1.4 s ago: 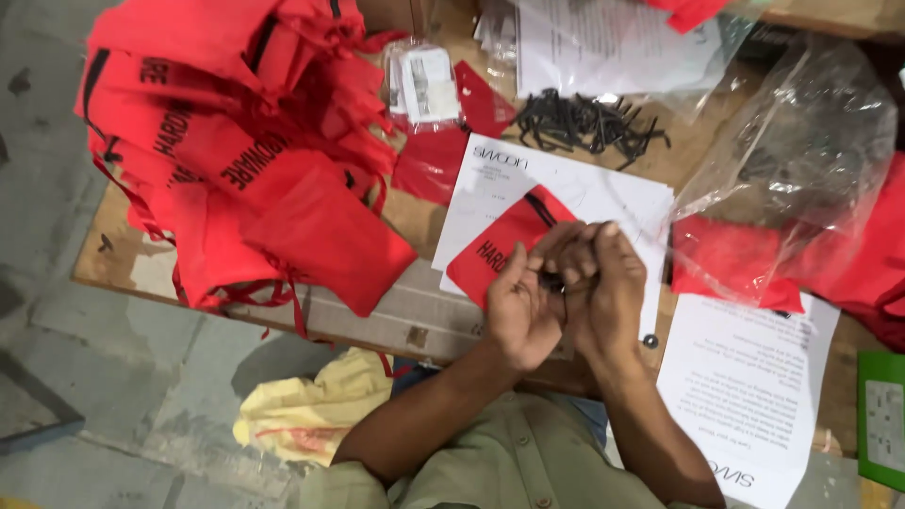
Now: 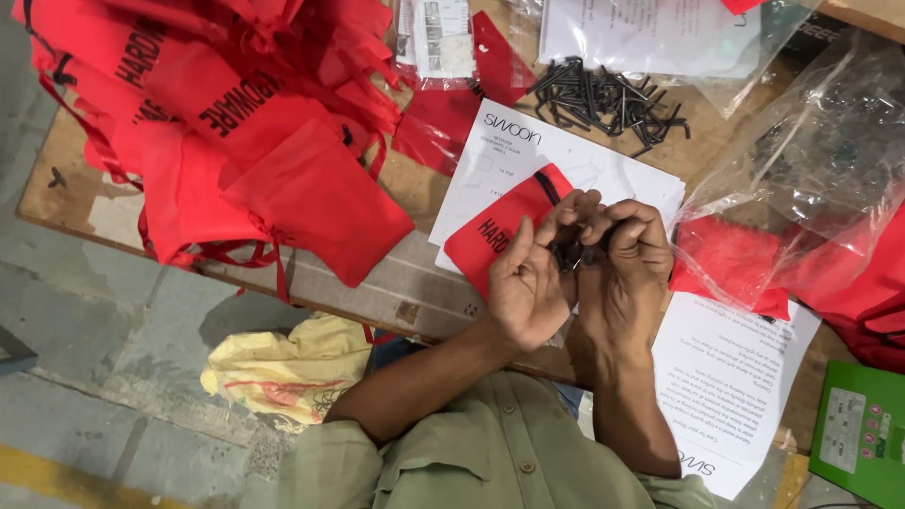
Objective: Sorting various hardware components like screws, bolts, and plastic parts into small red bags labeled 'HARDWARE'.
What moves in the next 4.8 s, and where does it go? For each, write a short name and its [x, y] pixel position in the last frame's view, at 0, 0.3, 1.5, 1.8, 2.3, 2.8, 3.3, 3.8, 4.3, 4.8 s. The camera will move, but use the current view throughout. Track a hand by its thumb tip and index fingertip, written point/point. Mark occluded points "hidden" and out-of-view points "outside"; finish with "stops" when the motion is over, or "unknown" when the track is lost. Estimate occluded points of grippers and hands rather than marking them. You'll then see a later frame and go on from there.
handful of short black bolts: [566, 256] [560, 261] [564, 266] [565, 267] [553, 271] [560, 278] [570, 279] [568, 280] [574, 290] [559, 284]
small bunch of black bolts: [595, 256] [634, 233] [620, 292] [635, 293] [613, 272] [672, 286] [728, 299] hidden hidden hidden
left hand: [519, 216]/[579, 196] [521, 220]/[583, 199] [511, 225]/[585, 202] [513, 226]/[584, 203] [507, 233]/[573, 214] [511, 233]/[579, 215] [553, 261]/[583, 227] [558, 270]/[586, 227] [557, 266]/[585, 235] [552, 294]/[587, 241]
right hand: [639, 226]/[614, 219] [655, 233]/[639, 221] [583, 284]/[591, 255] [602, 288]/[607, 251] [615, 295]/[591, 240] [593, 297]/[572, 249] [751, 297]/[744, 260] [792, 205]/[790, 201] [590, 311]/[579, 262] [587, 309]/[572, 272]

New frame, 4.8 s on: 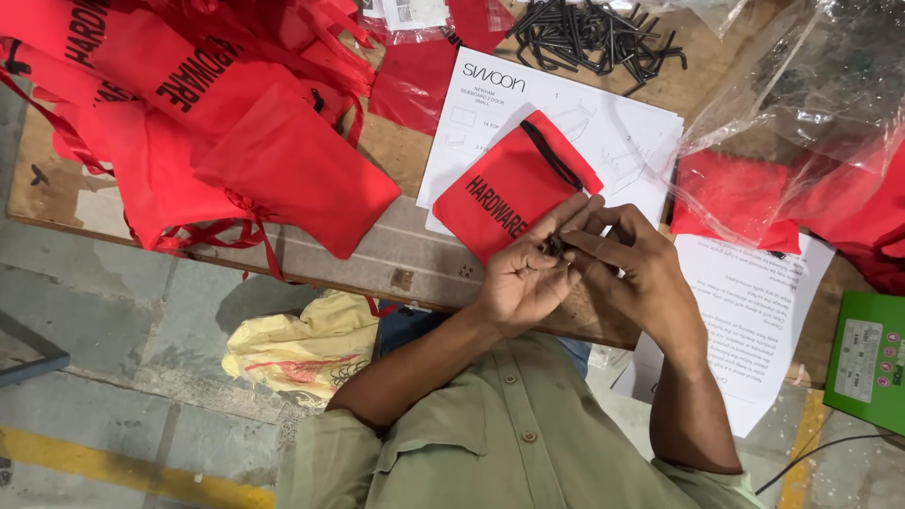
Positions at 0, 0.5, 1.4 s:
left hand: [546, 257]/[583, 197] [546, 268]/[588, 199] [527, 249]/[589, 203]
right hand: [585, 271]/[566, 232] [585, 249]/[593, 226] [603, 227]/[600, 211]

